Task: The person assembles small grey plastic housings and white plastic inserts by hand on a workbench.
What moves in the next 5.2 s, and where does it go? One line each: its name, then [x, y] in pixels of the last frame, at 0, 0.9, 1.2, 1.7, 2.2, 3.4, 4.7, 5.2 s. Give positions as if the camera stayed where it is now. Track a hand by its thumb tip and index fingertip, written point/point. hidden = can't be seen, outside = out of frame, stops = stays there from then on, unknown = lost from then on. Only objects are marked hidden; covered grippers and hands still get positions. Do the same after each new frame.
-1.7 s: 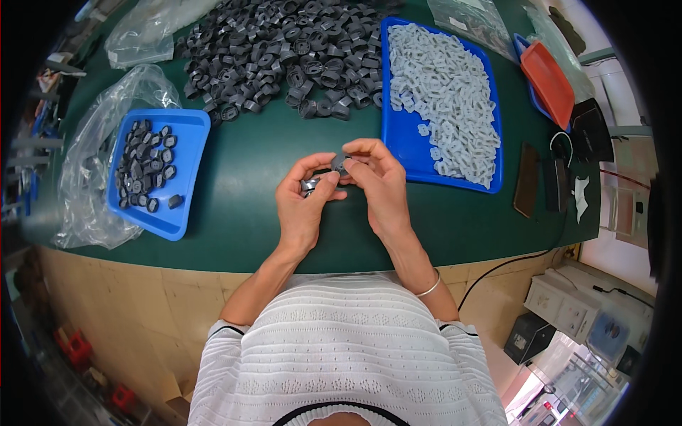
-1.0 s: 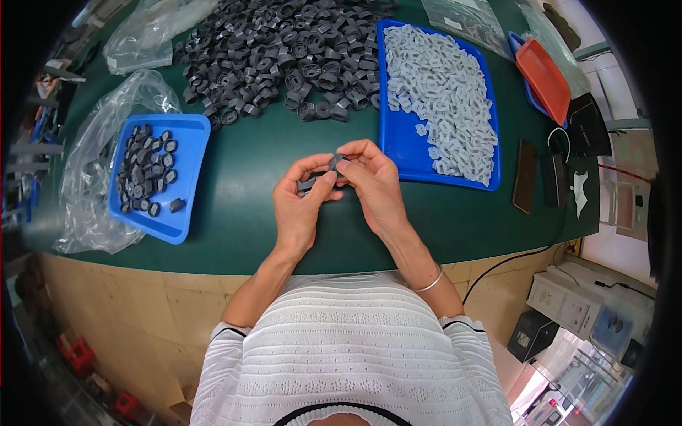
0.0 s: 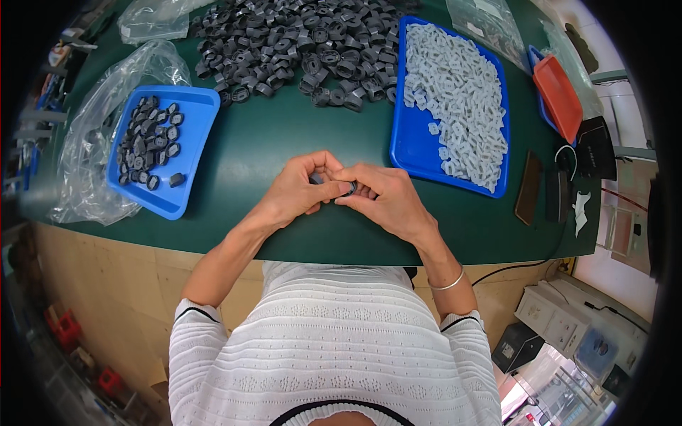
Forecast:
grey plastic housing: [350, 187] [350, 185] [349, 181] [347, 182] [342, 194] [334, 181] [174, 143] hidden
grey plastic housing with white insert: [317, 179] [320, 201] [315, 201] [315, 187] [319, 204] [304, 180] hidden hidden
left hand: [348, 187]/[342, 182] [344, 178]/[344, 176] [344, 180]/[347, 176] [345, 194]/[345, 174] [345, 203]/[351, 180] [329, 165]/[331, 185] [205, 121]/[203, 125] [350, 134]/[360, 119]
right hand: [343, 201]/[335, 176] [342, 199]/[340, 174] [340, 197]/[339, 169] [354, 184]/[351, 174] [352, 187]/[349, 184] [345, 186]/[337, 166] [415, 127]/[411, 120] [440, 134]/[437, 130]

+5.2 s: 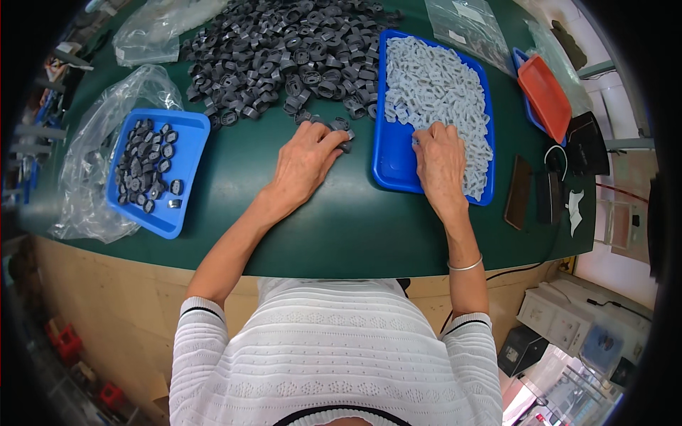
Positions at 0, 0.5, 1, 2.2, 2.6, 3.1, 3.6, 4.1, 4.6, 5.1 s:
grey plastic housing: [344, 145] [328, 174] [330, 179] [333, 177] [333, 182] [332, 192] [331, 209] [331, 212] [325, 199] [330, 193]
white plastic insert: hidden [402, 145] [347, 181] hidden [329, 187] [332, 192] [329, 207] [329, 211] hidden hidden
left hand: [334, 152]/[342, 137] [321, 195]/[329, 173] [329, 194]/[326, 173] [329, 186]/[328, 168] [332, 193]/[329, 174] [331, 197]/[331, 177] [330, 210]/[333, 198] [328, 208]/[331, 199] [314, 187]/[320, 202] [320, 177]/[325, 194]
right hand: [423, 146]/[420, 142] [413, 154]/[408, 146] [352, 185]/[352, 177] [340, 184]/[344, 176] [336, 184]/[336, 174] [342, 203]/[336, 179] [339, 223]/[333, 201] [335, 224]/[330, 204] [336, 207]/[337, 200] [335, 200]/[342, 188]

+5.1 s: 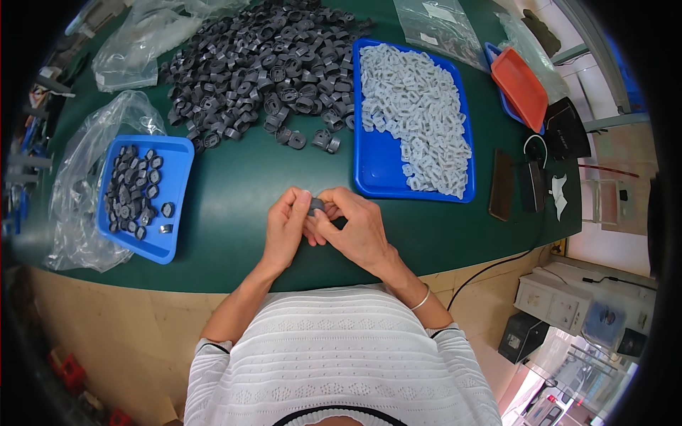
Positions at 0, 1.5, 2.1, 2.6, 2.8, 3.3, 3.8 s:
grey plastic housing: hidden [313, 192] [313, 192] [313, 184] [312, 185] [319, 204] [320, 212]
white plastic insert: hidden [318, 186] [313, 195] [316, 199] [317, 200] [320, 204] [319, 212]
left hand: [304, 192]/[310, 207] [304, 191]/[310, 178] [306, 199]/[308, 181] [307, 195]/[309, 176] [308, 197]/[307, 178] [316, 209]/[310, 199] [318, 215]/[308, 205]
right hand: [320, 212]/[326, 200] [326, 191]/[329, 183] [323, 196]/[327, 193] [315, 186]/[316, 178] [315, 187]/[313, 178] [324, 216]/[316, 192] [322, 224]/[317, 206]

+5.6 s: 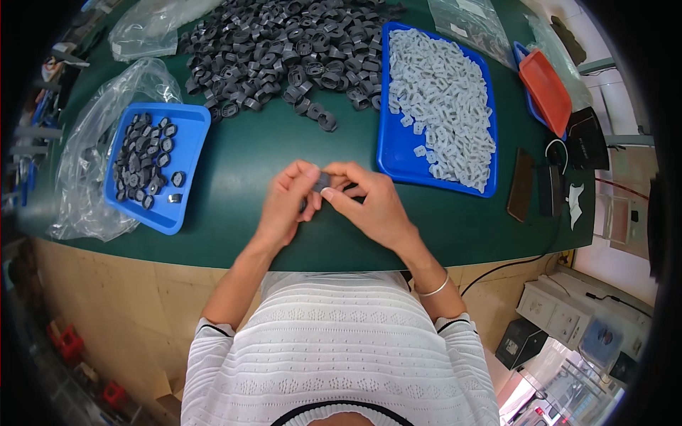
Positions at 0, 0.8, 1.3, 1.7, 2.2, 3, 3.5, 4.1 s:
grey plastic housing: [322, 182] [302, 168] hidden hidden hidden hidden hidden hidden
grey plastic housing: hidden [326, 151] [333, 150] [329, 148] [328, 164] [331, 168] [335, 162] [334, 169]
grey plastic housing: hidden [346, 150] [344, 181] stops
white plastic insert: hidden hidden hidden [405, 151] [340, 161] [333, 169] stops
left hand: [310, 166]/[315, 181] [330, 162]/[326, 146] [309, 146]/[307, 135] [336, 160]/[328, 140] [338, 168]/[342, 152] [322, 164]/[331, 155] [323, 163]/[332, 155] [323, 167]/[324, 159]
right hand: [335, 186]/[338, 173] [344, 154]/[348, 148] [420, 154]/[411, 145] [413, 156]/[413, 150] [347, 164]/[344, 156] [344, 171]/[349, 167] [338, 166]/[341, 153] [333, 181]/[335, 161]

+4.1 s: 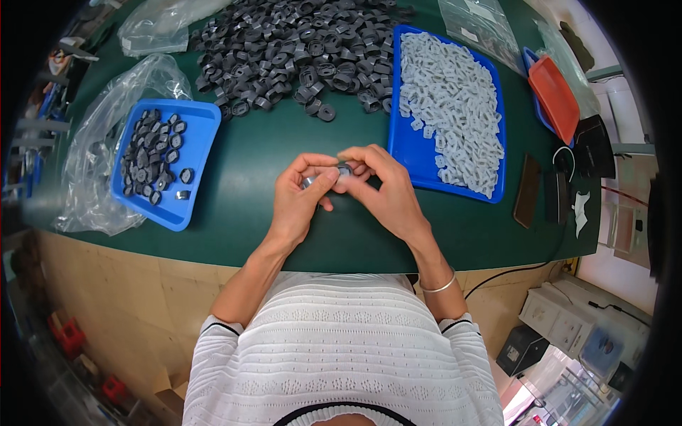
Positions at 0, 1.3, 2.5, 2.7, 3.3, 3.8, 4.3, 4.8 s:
grey plastic housing: [344, 170] [340, 204] [333, 182] [333, 180] [192, 151] hidden hidden hidden
white plastic insert: [344, 173] [340, 204] hidden hidden hidden hidden hidden hidden
white plastic insert: hidden hidden hidden hidden hidden [415, 131] [357, 176] [354, 174]
left hand: [333, 169]/[335, 160] [339, 210]/[351, 190] [325, 172]/[335, 185] [322, 167]/[334, 187] [186, 155]/[195, 152] [325, 183]/[321, 161] [353, 194]/[355, 169] [345, 186]/[348, 161]
right hand: [343, 183]/[346, 163] [345, 219]/[341, 197] [345, 188]/[346, 193] [343, 186]/[346, 175] [411, 143]/[408, 131] [424, 132]/[422, 123] [368, 179]/[369, 171] [362, 179]/[368, 175]

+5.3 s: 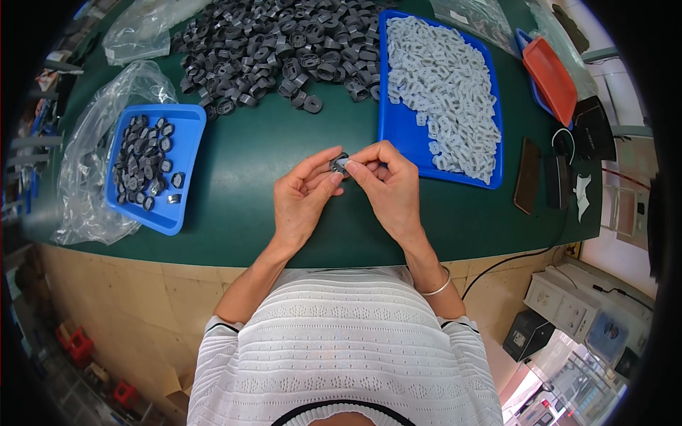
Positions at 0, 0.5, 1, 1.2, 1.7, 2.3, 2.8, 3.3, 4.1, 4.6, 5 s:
grey plastic housing: [339, 163] [340, 165] [334, 167] [328, 168] [334, 189] [338, 194] [337, 199] [333, 174] hidden hidden hidden
pair of grey plastic housings: hidden hidden hidden hidden hidden hidden hidden hidden [313, 103] [309, 159] [314, 164]
white plastic insert: [342, 163] [339, 169] [337, 177] [336, 180] [334, 187] [338, 193] hidden hidden hidden hidden hidden
white plastic insert: hidden hidden hidden hidden hidden hidden hidden hidden hidden [364, 141] [347, 156]
left hand: [338, 177]/[336, 150] [339, 181]/[338, 152] [335, 180]/[328, 151] [327, 175]/[322, 149] [334, 189]/[340, 168] [340, 196]/[347, 175] [338, 195]/[345, 181] [325, 174]/[333, 180] [315, 116]/[312, 97] [306, 145]/[327, 148] [310, 147]/[332, 150]
right hand: [349, 165]/[354, 166] [345, 167]/[347, 161] [338, 166]/[332, 158] [334, 169]/[326, 161] [341, 200]/[335, 177] [342, 205]/[337, 184] [339, 211]/[338, 194] [343, 180]/[343, 175] [399, 97]/[396, 84] [372, 141]/[365, 134] [353, 155]/[346, 146]

